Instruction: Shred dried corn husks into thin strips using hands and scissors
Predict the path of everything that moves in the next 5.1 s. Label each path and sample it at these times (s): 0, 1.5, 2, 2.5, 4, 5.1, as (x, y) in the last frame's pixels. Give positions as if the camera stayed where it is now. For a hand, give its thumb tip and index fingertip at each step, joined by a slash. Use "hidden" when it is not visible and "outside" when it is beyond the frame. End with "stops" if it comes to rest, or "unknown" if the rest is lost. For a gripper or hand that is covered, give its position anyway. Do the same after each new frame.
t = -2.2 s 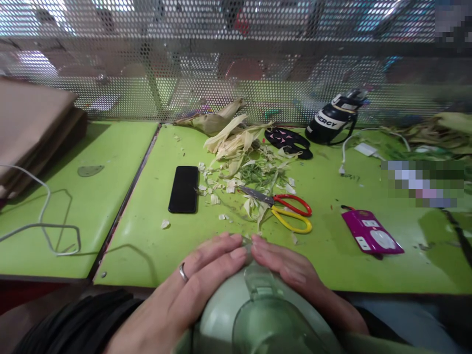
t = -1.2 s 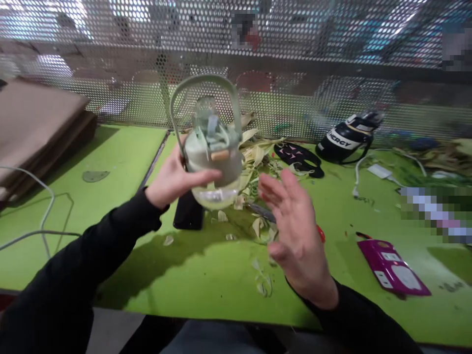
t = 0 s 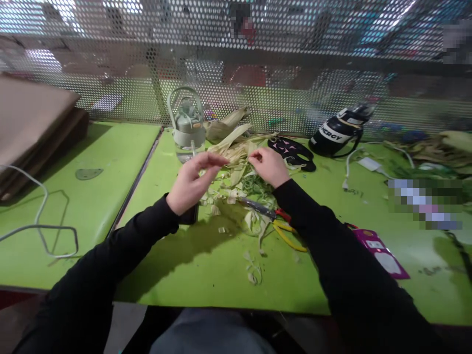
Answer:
broad pale corn husk: (229, 141) (229, 141) (234, 137) (247, 152) (222, 180) (186, 165)
narrow pale corn husk piece: hidden hidden hidden hidden (300, 170) (333, 169)
left hand: (219, 167)/(223, 163) outside/(218, 350) (218, 150)/(223, 134) (239, 164)/(236, 160) (220, 187)/(220, 185) (197, 163)/(196, 160)
right hand: (250, 160)/(248, 160) (242, 165)/(243, 164) (246, 169)/(242, 167) (247, 166)/(244, 160) (286, 172)/(293, 170) (307, 172)/(317, 177)

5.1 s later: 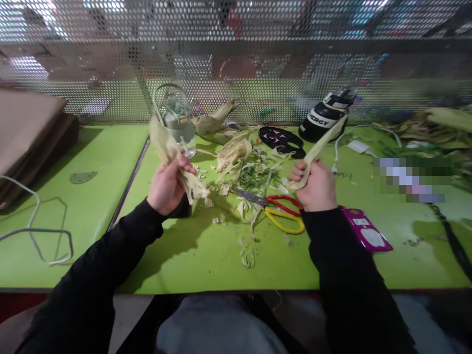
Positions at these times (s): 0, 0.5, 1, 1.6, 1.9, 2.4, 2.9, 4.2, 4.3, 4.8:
broad pale corn husk: (176, 159) (226, 194) (217, 199) (219, 173) (228, 185) (229, 195) (213, 232) (226, 195) (226, 195) (226, 199)
narrow pale corn husk piece: (316, 152) (276, 165) (239, 177) hidden hidden hidden (253, 177) stops
left hand: (186, 157)/(184, 153) (232, 190)/(229, 182) (212, 179)/(216, 181) (216, 179)/(217, 177) (227, 192)/(225, 193) (229, 194)/(227, 197) (205, 248)/(211, 241) (226, 198)/(225, 200) (224, 197)/(222, 200) (225, 200)/(224, 204)
right hand: (293, 157)/(302, 162) (224, 192)/(233, 191) (245, 177)/(248, 180) (229, 193)/(230, 197) (231, 189)/(233, 190) (230, 194)/(226, 192) (211, 245)/(219, 244) (223, 196)/(221, 190) (225, 196)/(222, 189) (225, 200)/(219, 192)

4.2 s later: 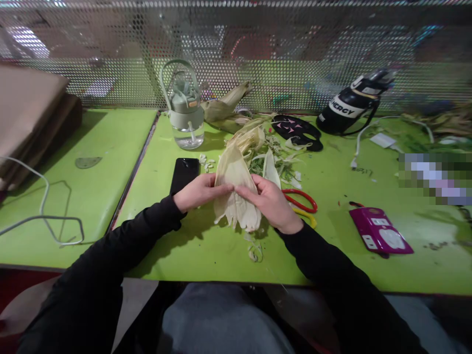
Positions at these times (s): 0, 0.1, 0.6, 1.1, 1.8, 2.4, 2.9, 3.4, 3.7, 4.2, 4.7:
left hand: (236, 191)/(234, 193) (234, 189)/(232, 192) (236, 192)/(234, 196) (232, 177)/(230, 185) (241, 194)/(237, 195) (242, 195)/(237, 193) (224, 167)/(223, 179) (238, 191)/(235, 191) (236, 190)/(232, 192) (244, 194)/(241, 194) (242, 188)/(237, 193)
right hand: (233, 188)/(231, 182) (235, 188)/(232, 180) (236, 193)/(229, 184) (244, 183)/(238, 173) (238, 192)/(232, 184) (240, 190)/(238, 184) (259, 172)/(248, 172) (239, 187)/(238, 183) (236, 189)/(234, 184) (243, 192)/(236, 183) (242, 190)/(238, 181)

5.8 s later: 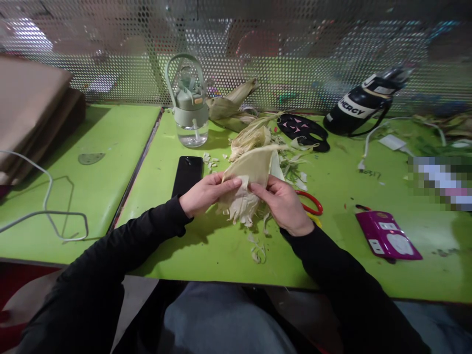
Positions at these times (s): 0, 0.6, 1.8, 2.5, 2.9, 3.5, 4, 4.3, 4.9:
broad pale corn husk: (247, 181) (228, 171) (239, 187) (227, 172) (227, 182) (239, 168) (222, 209) (228, 208) (240, 193)
left hand: (247, 182)/(243, 187) (234, 165)/(229, 167) (242, 177)/(237, 188) (225, 166)/(228, 172) (218, 158)/(224, 165) (201, 156)/(204, 157) (245, 211)/(237, 222) (250, 204)/(245, 211) (249, 190)/(247, 201)
right hand: (248, 185)/(245, 181) (248, 194)/(255, 189) (236, 192)/(242, 186) (237, 192)/(236, 199) (228, 208)/(230, 207) (270, 169)/(264, 169) (251, 188)/(250, 196) (246, 186)/(248, 187) (244, 184)/(244, 185)

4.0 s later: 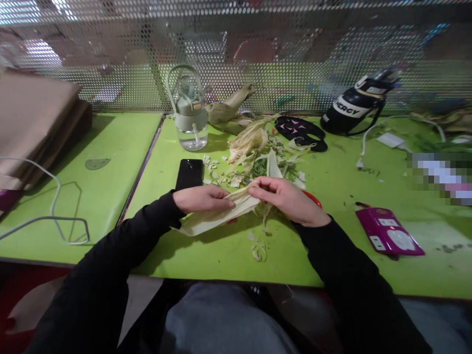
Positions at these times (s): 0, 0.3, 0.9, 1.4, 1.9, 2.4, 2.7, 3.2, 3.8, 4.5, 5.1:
broad pale corn husk: (221, 208) (227, 208) (239, 194) (241, 191) (250, 180) (257, 174) (258, 175) (241, 189) (246, 191) (245, 185) (244, 186)
left hand: (243, 210)/(236, 221) (248, 203)/(244, 211) (247, 190)/(245, 201) (237, 185)/(236, 188) (167, 122)/(182, 124) (230, 185)/(226, 192) (193, 150)/(195, 150) (239, 182)/(237, 188) (243, 191)/(235, 195) (238, 193)/(234, 194) (237, 192)/(227, 195)
right hand: (248, 188)/(249, 196) (244, 186)/(247, 187) (242, 184)/(243, 186) (239, 187)/(238, 187) (248, 181)/(247, 179) (255, 177)/(252, 174) (255, 179)/(252, 174) (240, 187)/(241, 187) (240, 189)/(240, 184) (239, 193)/(245, 197) (240, 192)/(247, 198)

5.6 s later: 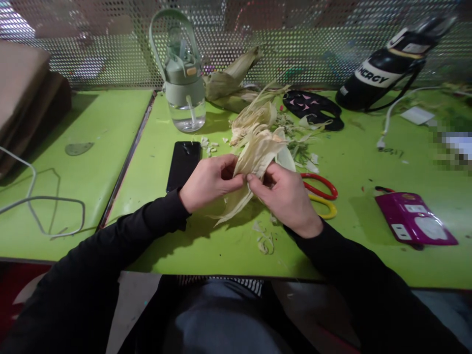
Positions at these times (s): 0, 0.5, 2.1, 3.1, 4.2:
broad pale corn husk: (251, 168) (252, 165) (239, 159) (249, 172) (248, 169)
left hand: (241, 177)/(232, 180) (245, 174)/(239, 176) (240, 167)/(235, 170) (245, 172)/(250, 180) (248, 174)/(252, 181)

